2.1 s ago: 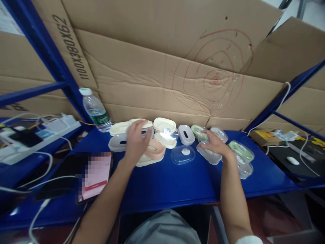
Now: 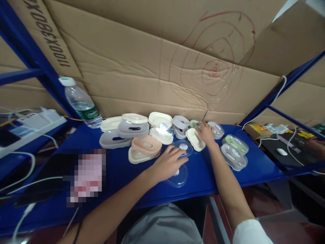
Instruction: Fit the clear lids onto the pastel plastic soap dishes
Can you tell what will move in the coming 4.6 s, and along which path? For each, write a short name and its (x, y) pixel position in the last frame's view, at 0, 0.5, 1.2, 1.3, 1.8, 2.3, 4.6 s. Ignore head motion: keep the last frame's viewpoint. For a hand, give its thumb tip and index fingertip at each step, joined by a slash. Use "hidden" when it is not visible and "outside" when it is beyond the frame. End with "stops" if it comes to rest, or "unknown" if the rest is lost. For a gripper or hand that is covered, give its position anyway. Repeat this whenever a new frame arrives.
green soap dish insert: (196, 125) (197, 126) (197, 129) (196, 129) (187, 118) (194, 126) (194, 126)
gray soap dish insert: (234, 157) (234, 157) (234, 157) (234, 157) (234, 157) (228, 154) (185, 140)
clear plastic lid: (177, 176) (172, 169) (168, 164) (168, 164) (174, 164) (175, 163) (173, 165)
clear plastic lid: (234, 155) (234, 155) (234, 155) (234, 155) (234, 155) (228, 153) (218, 148)
left hand: (183, 163)/(188, 161) (190, 181)/(190, 171) (192, 182)/(185, 171) (190, 187)/(187, 172) (189, 178)/(194, 164) (188, 178)/(193, 162) (182, 163)/(186, 156)
right hand: (197, 128)/(197, 123) (197, 127)/(198, 123) (193, 135)/(194, 132) (194, 134)/(194, 131) (192, 124)/(188, 120) (223, 154)/(225, 144) (234, 147)/(236, 142)

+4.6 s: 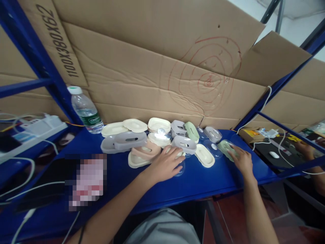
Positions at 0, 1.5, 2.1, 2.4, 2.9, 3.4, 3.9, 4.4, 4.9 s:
green soap dish insert: (228, 150) (226, 149) (220, 145) (217, 144) (202, 121) (141, 119) (133, 125) stops
gray soap dish insert: (213, 134) (213, 134) (213, 134) (213, 134) (213, 134) (213, 134) (212, 132) (211, 133) (167, 132)
left hand: (181, 166)/(184, 159) (182, 169)/(187, 160) (181, 169)/(187, 161) (181, 168)/(186, 161) (182, 169)/(185, 162) (181, 169)/(185, 161) (157, 134)/(156, 128) (168, 143)/(169, 140) (167, 135)/(152, 123)
right hand: (229, 150)/(231, 146) (230, 152)/(229, 150) (224, 145)/(223, 145) (215, 147)/(218, 144) (203, 126)/(204, 123) (153, 123)/(149, 119) (209, 129)/(212, 124) (209, 135)/(215, 129) (172, 138)/(171, 126)

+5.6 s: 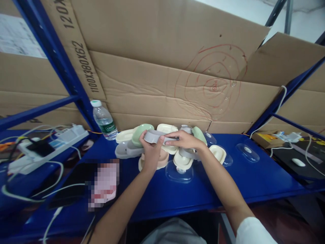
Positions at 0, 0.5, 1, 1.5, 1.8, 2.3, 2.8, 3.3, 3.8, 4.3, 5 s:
gray soap dish insert: (189, 153) (189, 153) (189, 153) (189, 153) (189, 153) (189, 153) (189, 153) (189, 153) (192, 164) (193, 163) (186, 164)
gray soap dish insert: (156, 138) (169, 125) (169, 128) stops
clear plastic lid: (179, 171) (179, 171) (179, 171) (179, 171) (179, 171) (179, 171) (157, 181) (156, 181) (165, 195) (182, 194) (219, 159)
cream soap dish base: (183, 161) (183, 161) (183, 161) (183, 161) (183, 161) (183, 161) (181, 165) (190, 187) (191, 184) (194, 182) (173, 184)
cream soap dish base: hidden (154, 136) (155, 136) (166, 124) stops
left hand: (163, 136)/(147, 131) (162, 135)/(141, 128) (162, 136)/(142, 128) (158, 135)/(145, 129) (156, 137)/(149, 130) (178, 191)/(181, 176) (158, 195)/(162, 194) (155, 195)/(165, 190) (154, 211)/(170, 210) (169, 214)/(176, 214) (176, 200)/(180, 197)
right hand: (166, 146)/(160, 140) (170, 131)/(167, 129) (163, 142)/(157, 132) (168, 127)/(166, 125) (170, 130)/(165, 125) (199, 179)/(190, 172) (185, 180)/(181, 170) (198, 186)/(195, 180) (191, 196)/(194, 177) (197, 209)/(194, 197) (188, 176)/(184, 162)

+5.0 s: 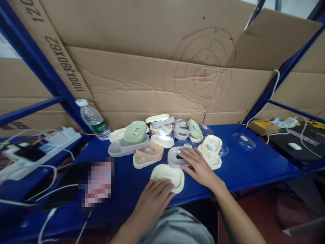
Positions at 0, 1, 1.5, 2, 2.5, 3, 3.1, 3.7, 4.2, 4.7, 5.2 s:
pink soap dish insert: (150, 151) (150, 151) (150, 151) (150, 151) (150, 151) (150, 151) (150, 151) (150, 151) (145, 152) (153, 157) (154, 156)
gray soap dish insert: (179, 157) (163, 179) (166, 182) (164, 180) (163, 180) (228, 151) (244, 149) (241, 154) stops
clear plastic lid: (188, 144) (188, 144) (181, 154) (165, 178) (164, 179) (228, 149) (244, 147) (242, 153) stops
clear plastic lid: (216, 146) (216, 146) (216, 146) (216, 146) (216, 146) (216, 146) (216, 146) (210, 153) (182, 151) (188, 151) (188, 151)
cream soap dish base: (212, 161) (212, 161) (212, 161) (212, 161) (212, 161) (212, 161) (212, 161) (206, 156) (177, 161) (182, 161) (179, 171)
cream soap dish base: (168, 178) (165, 191) hidden hidden hidden hidden hidden hidden hidden hidden hidden
cream soap dish base: (143, 161) (143, 161) (143, 161) (143, 161) (143, 161) (143, 161) (143, 161) (143, 161) (140, 161) (148, 165) (158, 171)
left hand: (172, 193)/(175, 189) (158, 191)/(162, 179) (160, 197)/(160, 172) (161, 196)/(157, 168) (161, 194)/(158, 168) (158, 188)/(160, 175) (158, 188)/(161, 176) (156, 186)/(160, 173) (152, 172)/(156, 157) (153, 165)/(163, 159) (155, 166)/(165, 159)
right hand: (183, 169)/(178, 155) (176, 183)/(170, 172) (184, 169)/(181, 156) (176, 193)/(169, 185) (176, 196)/(168, 178) (232, 166)/(241, 151) (243, 164)/(255, 152) (205, 164)/(205, 154) (189, 172)/(181, 166) (190, 174)/(186, 166) (189, 183)/(184, 179)

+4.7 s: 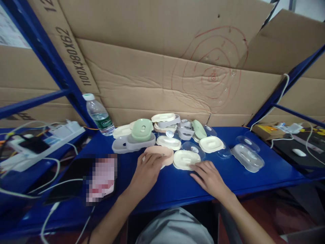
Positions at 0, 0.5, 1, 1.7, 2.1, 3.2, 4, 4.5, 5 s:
pink soap dish insert: (159, 155) (162, 155) (185, 173) (176, 180) (175, 180) (175, 182) (280, 186) (240, 147) (239, 147)
clear plastic lid: (193, 150) (193, 150) (193, 150) (193, 151) (176, 178) (176, 180) (282, 185) (241, 146) (240, 146)
cream soap dish base: (186, 160) (184, 170) (182, 186) hidden hidden hidden hidden hidden hidden
cream soap dish base: (211, 144) (211, 144) (211, 144) (211, 144) (211, 144) (211, 144) (211, 144) (211, 144) (204, 150)
cream soap dish base: (153, 163) (162, 169) (151, 167) (151, 167) (151, 167) (151, 167) (151, 165) (152, 166) (155, 170)
left hand: (158, 163)/(168, 157) (160, 164)/(170, 158) (179, 191)/(187, 179) (167, 195)/(168, 188) (165, 194)/(162, 172) (164, 196)/(161, 172) (155, 186)/(158, 177) (153, 183)/(154, 173) (154, 183)/(154, 178)
right hand: (194, 174)/(190, 165) (194, 183)/(188, 179) (200, 188)/(191, 179) (195, 164)/(196, 154) (196, 188)/(189, 175) (185, 199)/(176, 184) (281, 200)/(292, 187) (242, 152)/(246, 144) (204, 160)/(199, 157)

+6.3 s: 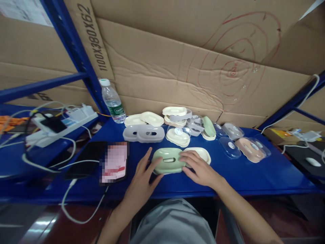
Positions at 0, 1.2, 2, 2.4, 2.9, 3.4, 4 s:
clear plastic lid: (178, 134) (178, 134) (176, 134) (175, 134) (173, 137) (166, 160) (164, 160)
left hand: (159, 172)/(162, 157) (161, 169)/(166, 165) (161, 170)/(166, 167) (162, 170)/(166, 167) (161, 171)/(164, 170) (162, 173)/(165, 160) (161, 171)/(164, 158)
right hand: (183, 168)/(176, 162) (177, 169)/(172, 161) (185, 139)/(182, 132) (179, 144)/(179, 132) (173, 147)/(174, 135) (178, 172)/(169, 159) (170, 177)/(163, 159)

